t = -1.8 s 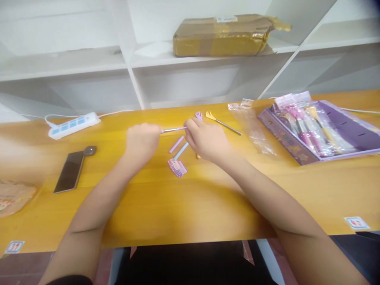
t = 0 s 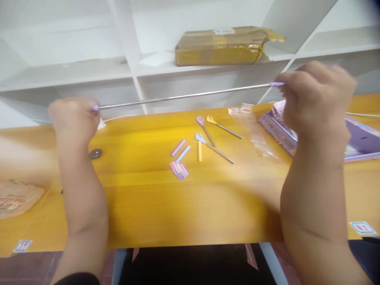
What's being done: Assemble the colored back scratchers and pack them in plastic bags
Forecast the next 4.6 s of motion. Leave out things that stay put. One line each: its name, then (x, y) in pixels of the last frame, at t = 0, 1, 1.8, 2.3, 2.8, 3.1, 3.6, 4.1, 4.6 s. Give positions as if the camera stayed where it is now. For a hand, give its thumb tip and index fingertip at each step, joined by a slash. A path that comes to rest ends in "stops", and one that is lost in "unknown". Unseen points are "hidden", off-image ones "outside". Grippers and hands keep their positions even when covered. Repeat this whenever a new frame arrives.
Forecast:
purple telescopic back scratcher: (187, 96) (226, 82) (224, 88) (173, 133) (192, 154) (195, 171) (196, 171) (195, 169) (189, 163)
clear plastic bag: (257, 131) (257, 131) (257, 131) (257, 131) (257, 131) (257, 131) (255, 128) (255, 135) (156, 182)
left hand: (95, 108)/(100, 117) (90, 109)/(89, 121) (108, 115)/(108, 121) (156, 137)/(158, 142) (188, 167)/(188, 170) (187, 186)/(194, 172) (184, 186)/(195, 185) (186, 185)/(196, 185) (191, 182)/(191, 181)

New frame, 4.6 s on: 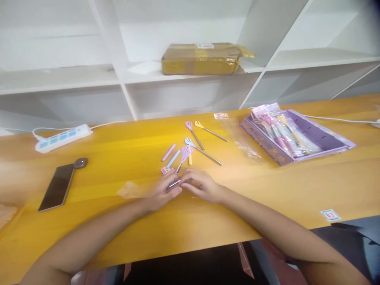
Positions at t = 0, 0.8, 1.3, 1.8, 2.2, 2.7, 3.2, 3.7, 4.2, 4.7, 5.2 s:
purple telescopic back scratcher: (179, 168) (217, 142) (193, 168) (191, 170) (188, 173) (181, 175) (163, 171) (160, 166) (154, 171) (158, 163) (155, 160)
clear plastic bag: (145, 190) (153, 174) (145, 169) (149, 167) (151, 168) (159, 168) (147, 165) (135, 164) (145, 165) (154, 158) (155, 160)
left hand: (181, 187)/(182, 186) (170, 174)/(172, 179) (163, 166)/(165, 170) (168, 168)/(170, 167) (175, 172)/(177, 174) (179, 180)/(179, 178) (176, 174)/(175, 170) (172, 169)/(171, 165) (184, 188)/(184, 185) (183, 188)/(180, 193) (173, 174)/(178, 181)
right hand: (182, 189)/(179, 186) (214, 144)/(210, 152) (194, 170)/(191, 173) (192, 172)/(191, 177) (187, 174)/(181, 158) (183, 179)/(179, 163) (184, 172)/(184, 178) (190, 170)/(191, 168) (181, 186)/(184, 179) (179, 186)/(184, 183) (188, 183)/(182, 180)

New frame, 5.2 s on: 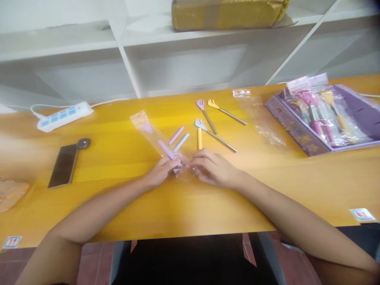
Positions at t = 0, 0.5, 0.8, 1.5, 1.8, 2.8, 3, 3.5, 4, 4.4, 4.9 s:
purple telescopic back scratcher: (160, 142) (171, 141) (172, 141) (171, 147) (175, 148) (185, 151) (188, 159) (190, 179) (187, 188) (188, 199) (183, 201)
clear plastic bag: (160, 143) (168, 138) (170, 138) (167, 142) (172, 143) (184, 148) (188, 155) (189, 175) (187, 186) (188, 200) (183, 202)
left hand: (180, 159)/(184, 166) (189, 168)/(187, 164) (192, 176)/(189, 169) (190, 171)/(190, 175) (192, 176)/(189, 182) (190, 175)/(185, 186) (191, 184)/(192, 190) (172, 153)/(169, 153) (181, 161)/(170, 153) (185, 163)/(182, 153) (176, 155)/(172, 154)
right hand: (197, 170)/(190, 166) (192, 172)/(192, 170) (190, 170)/(191, 169) (189, 172)/(194, 173) (189, 174)/(194, 180) (197, 175)/(197, 184) (196, 164)/(189, 169) (186, 185)/(186, 183) (196, 178)/(191, 181) (197, 167)/(183, 165) (186, 170)/(185, 163)

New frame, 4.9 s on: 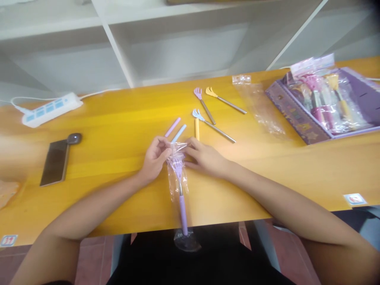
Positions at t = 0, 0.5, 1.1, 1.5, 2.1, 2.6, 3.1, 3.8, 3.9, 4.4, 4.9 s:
purple telescopic back scratcher: (180, 195) (180, 196) (181, 197) (182, 197) (183, 206) (183, 208) (185, 206) (185, 203) stops
clear plastic bag: (180, 196) (180, 197) (181, 198) (182, 199) (183, 205) (183, 206) (185, 204) stops
pink label card: hidden (187, 156) (190, 153) (191, 152) (196, 143) (201, 144) (191, 141) (188, 148) (188, 149) (186, 154) (188, 154)
left hand: (172, 148)/(168, 147) (166, 149)/(171, 151) (175, 155)/(174, 152) (176, 152)/(175, 150) (174, 146)/(173, 150) (176, 149)/(176, 152) (175, 152)/(184, 147) (176, 155)/(184, 143) (176, 156)/(185, 143) (177, 157)/(184, 142) (180, 159)/(187, 143)
right hand: (183, 163)/(182, 155) (180, 163)/(184, 155) (186, 159)/(186, 149) (188, 158)/(188, 150) (199, 143)/(201, 142) (203, 148)/(211, 142) (196, 144)/(197, 140) (195, 147)/(189, 147) (195, 148)/(188, 148) (196, 152)/(186, 152) (191, 149)/(190, 143)

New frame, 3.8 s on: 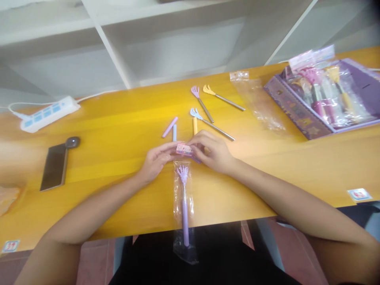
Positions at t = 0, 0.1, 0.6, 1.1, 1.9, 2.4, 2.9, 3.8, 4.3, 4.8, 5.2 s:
purple telescopic back scratcher: (185, 203) (184, 203) (185, 203) (185, 203) (185, 206) (184, 207) (185, 207) (203, 162) (266, 126) (338, 85) (338, 85)
clear plastic bag: (185, 203) (184, 203) (185, 203) (185, 203) (184, 206) (184, 207) (184, 207) (203, 162) (266, 125) (339, 83) (339, 83)
pink label card: (184, 149) (184, 150) (182, 155) (184, 156) (183, 155) (184, 155) (185, 156) (207, 113) hidden hidden hidden
left hand: (173, 156)/(182, 144) (173, 157)/(182, 143) (175, 158)/(181, 143) (177, 160)/(184, 143) (185, 162)/(187, 157) (184, 159)/(183, 158) (183, 159)/(181, 159) (169, 146)/(171, 142) (172, 147)/(175, 147) (174, 148)/(176, 149) (168, 149)/(172, 150)
right hand: (192, 147)/(187, 147) (193, 148)/(186, 148) (194, 152)/(184, 152) (189, 149)/(187, 143) (187, 163)/(187, 160) (185, 159)/(185, 147) (186, 161)/(179, 146) (202, 161)/(203, 164) unknown

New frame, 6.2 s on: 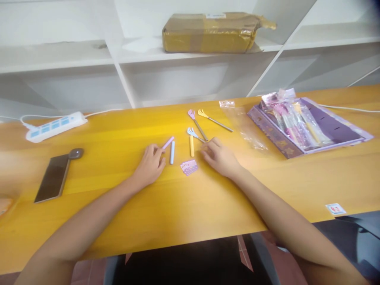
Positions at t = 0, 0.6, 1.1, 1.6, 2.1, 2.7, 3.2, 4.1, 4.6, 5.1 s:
blue handle sleeve: (172, 153) (173, 153) (173, 155) (175, 162) (174, 157) (177, 155) (178, 154) (174, 154) (172, 158) (172, 159)
blue claw with metal shaft: (204, 142) (203, 144) (203, 144) (212, 141) (212, 146) (215, 145) (218, 144) (217, 144) (214, 147) (215, 148)
left hand: (163, 159)/(166, 153) (171, 161)/(166, 153) (165, 160)/(165, 158) (166, 157)/(164, 158) (163, 152)/(160, 153) (166, 154)/(163, 154) (167, 155)/(162, 154) (169, 157)/(170, 155) (171, 162)/(172, 160) (172, 161)/(171, 162)
right hand: (203, 152)/(202, 149) (208, 148)/(209, 149) (207, 152)/(211, 154) (210, 142)/(212, 150) (213, 141)/(208, 148) (216, 140)/(210, 145) (220, 138)/(214, 144) (217, 141)/(211, 145) (214, 145)/(206, 150) (214, 147)/(205, 151)

